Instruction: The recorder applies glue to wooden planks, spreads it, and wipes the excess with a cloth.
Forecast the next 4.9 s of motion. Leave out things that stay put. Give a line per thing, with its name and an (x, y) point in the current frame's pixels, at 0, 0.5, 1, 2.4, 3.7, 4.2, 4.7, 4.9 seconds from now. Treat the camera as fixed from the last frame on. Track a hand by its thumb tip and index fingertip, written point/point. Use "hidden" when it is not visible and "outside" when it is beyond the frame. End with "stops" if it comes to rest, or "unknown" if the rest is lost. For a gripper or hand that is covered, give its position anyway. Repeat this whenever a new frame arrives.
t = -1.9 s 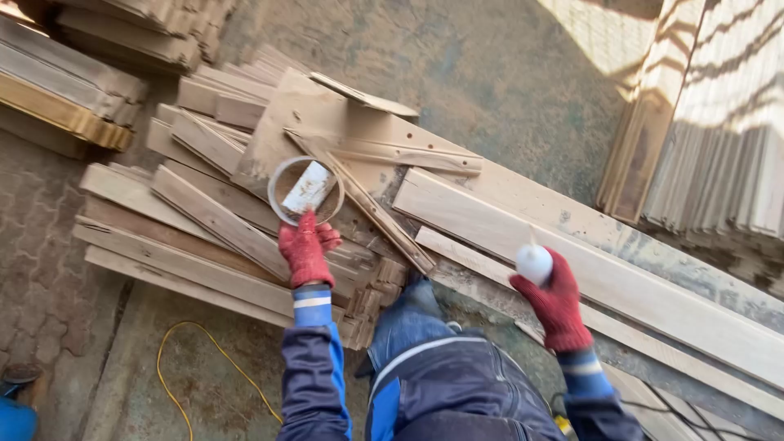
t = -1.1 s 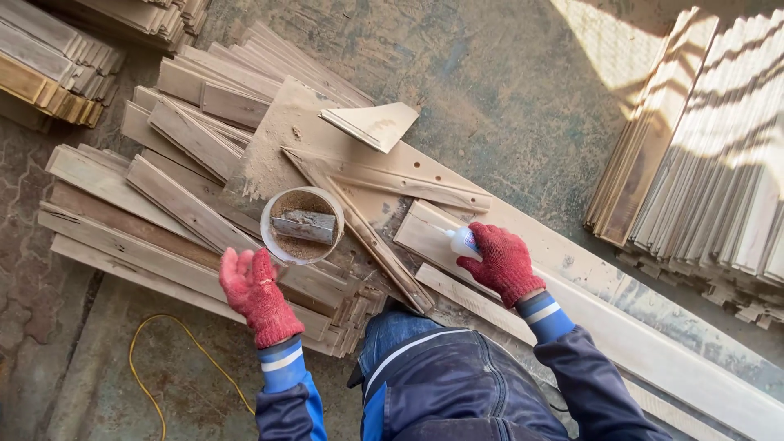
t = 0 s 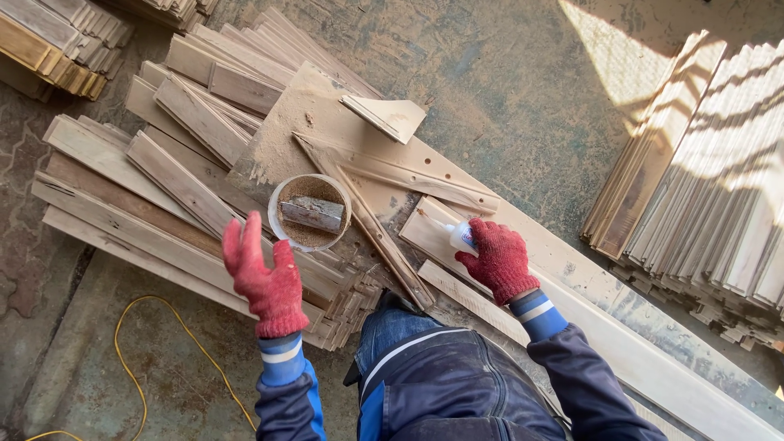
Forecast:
round plastic tub of sawdust: (310, 212) (310, 212) (310, 212) (310, 212) (299, 195) (308, 205) stops
white plastic glue bottle: (463, 236) (468, 238) (473, 241) (461, 241) (471, 246) (479, 250) stops
metal scraper with dark handle: (312, 214) (312, 214) (306, 202) (302, 221) (289, 190) (298, 187) stops
left hand: (283, 242)/(249, 215) (304, 219)/(299, 198) (296, 224)/(290, 214) (308, 249)/(298, 217) (304, 215)/(280, 226) (312, 221)/(289, 205) (324, 221)/(294, 217) (310, 217)/(294, 216)
right hand: (456, 258)/(469, 229) (460, 259)/(474, 229) (467, 262)/(482, 234) (454, 261)/(469, 235) (463, 266)/(478, 238) (472, 270)/(487, 243) (480, 272)/(496, 247) (478, 270)/(493, 246)

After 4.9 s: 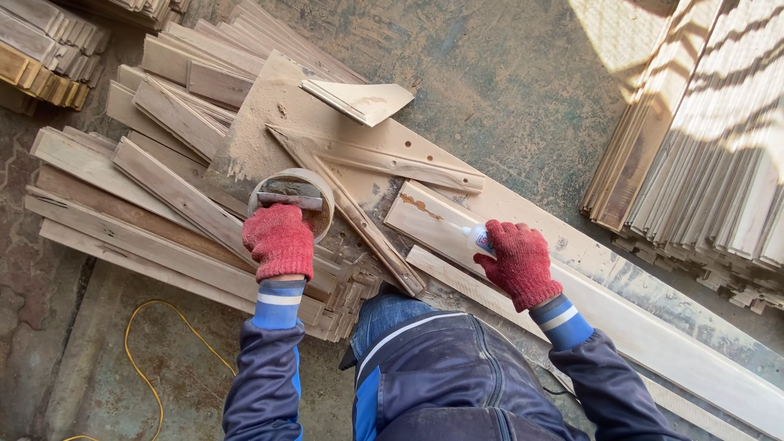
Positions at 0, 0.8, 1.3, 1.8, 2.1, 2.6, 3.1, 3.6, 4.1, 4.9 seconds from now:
white plastic glue bottle: (481, 239) (481, 240) (481, 241) (463, 235) (458, 232) (447, 229) (456, 233) (475, 243) stops
metal scraper with dark handle: (290, 196) (313, 193) (303, 224) stops
left hand: (304, 222)/(289, 222) (319, 217)/(308, 219) (254, 213)/(248, 220) (386, 225)/(380, 222) (385, 223)/(379, 220) (389, 219)/(385, 220) (394, 218)/(389, 218) (407, 215)/(401, 217) (418, 217)/(414, 220) (409, 214)/(406, 218)
right hand: (476, 259)/(489, 234) (475, 259)/(487, 234) (477, 262)/(489, 235) (458, 257)/(470, 229) (456, 256)/(466, 228) (445, 250)/(455, 222) (454, 254)/(463, 228) (469, 263)/(482, 237) stops

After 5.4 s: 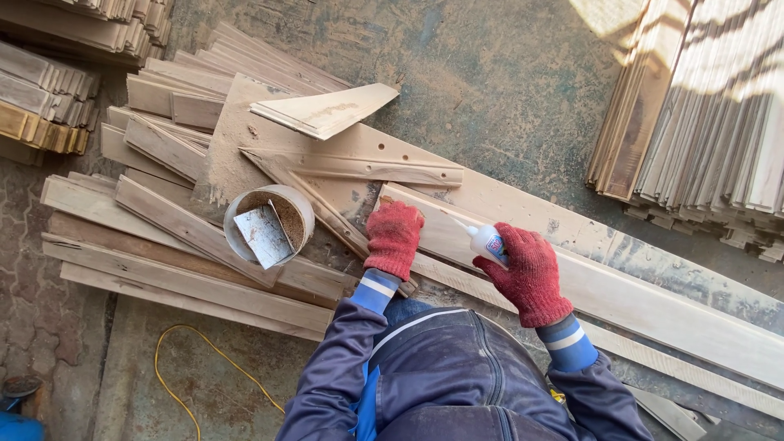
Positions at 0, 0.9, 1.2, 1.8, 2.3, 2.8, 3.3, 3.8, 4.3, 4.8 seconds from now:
white plastic glue bottle: (488, 241) (497, 245) (513, 219) (504, 206) (495, 202) stops
left hand: (415, 224)/(412, 224) (388, 207)/(386, 209) (403, 214)/(399, 208) (271, 230)/(262, 227) (278, 220)/(273, 215) (295, 225)/(289, 219) (271, 210)/(264, 209) (387, 206)/(380, 207) (383, 198)/(375, 196) (377, 195)/(370, 196)
right hand: (476, 263)/(497, 227) (478, 260)/(499, 226) (491, 230)/(516, 203) (488, 217)/(512, 190) (480, 214)/(503, 185) (494, 225)/(520, 193) (516, 233)/(545, 204) (536, 245)/(565, 218) (546, 261)/(571, 238) (545, 262)/(569, 238)

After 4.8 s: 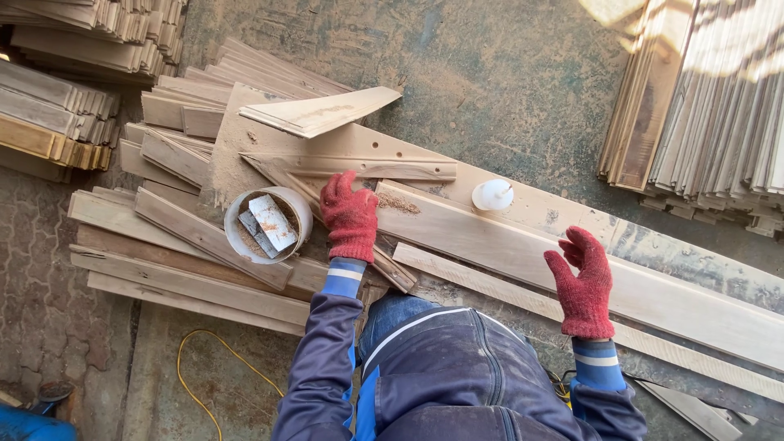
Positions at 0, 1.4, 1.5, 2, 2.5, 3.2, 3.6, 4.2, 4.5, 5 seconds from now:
left hand: (376, 198)/(369, 199) (300, 225)/(292, 223) (299, 221)/(292, 221) (284, 224)/(272, 217) (410, 220)/(402, 219) (416, 216)/(408, 213) (395, 207)/(385, 209) (382, 203)/(376, 198) (369, 207)/(374, 194) (305, 282)/(310, 266)
right hand: (546, 255)/(570, 230) (527, 253)/(544, 228) (530, 254)/(547, 231) (534, 258)/(553, 233) (546, 271)/(564, 248) (545, 273)/(557, 253) (546, 273)/(557, 253) (433, 248)/(426, 218) (415, 183)/(404, 156) (353, 227)/(347, 204)

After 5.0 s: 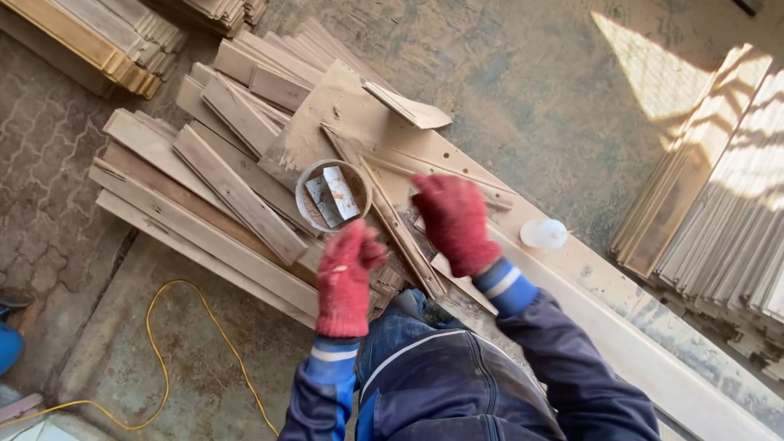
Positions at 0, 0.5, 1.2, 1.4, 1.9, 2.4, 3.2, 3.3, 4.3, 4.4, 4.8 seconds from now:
metal scraper with dark handle: (332, 197) (340, 201) (484, 253) (466, 236) (457, 232) (457, 215) (427, 215) (426, 211) (424, 203) (423, 203) (429, 203)
left hand: (350, 238)/(356, 226) (312, 292)/(308, 277) (433, 273)/(428, 268) (410, 259)/(407, 243) (412, 247)/(418, 226) (413, 242)/(419, 229) (414, 249)/(414, 238) (415, 245)/(415, 237) (408, 253)/(417, 225) stops
right hand: (413, 203)/(416, 179) (361, 197)/(375, 204) (473, 270)/(472, 270) (486, 252)/(479, 225) (473, 255)/(465, 226) (472, 237)/(463, 215) (446, 236)/(436, 213) (446, 234)/(437, 215) (439, 219)/(436, 209) (439, 218)/(434, 206) (452, 212)/(441, 197)

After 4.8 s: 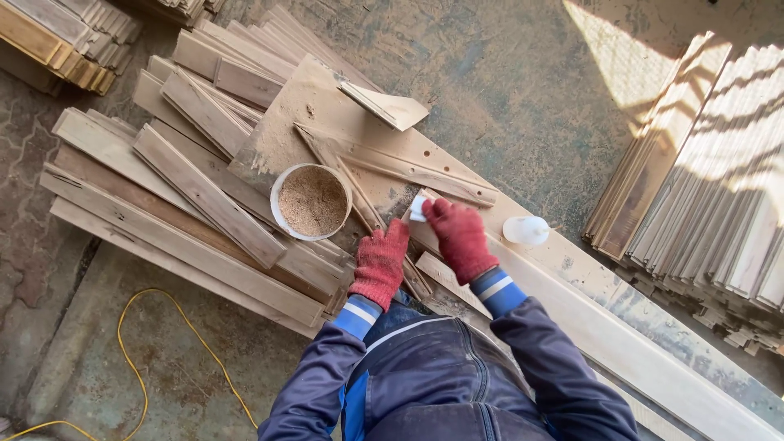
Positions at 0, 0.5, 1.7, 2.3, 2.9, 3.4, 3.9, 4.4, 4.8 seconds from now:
metal scraper with dark handle: (420, 209) (417, 209) (431, 221) (425, 216) (436, 199) (431, 217) (419, 233) (456, 218) (459, 210)
right hand: (441, 216)/(429, 201) (435, 231)/(426, 206) (446, 239)/(438, 215) (444, 236)/(433, 213) (453, 221)/(441, 198) (456, 239)/(442, 211) (440, 250)/(422, 228) (464, 243)/(459, 217) (463, 236)/(458, 212)

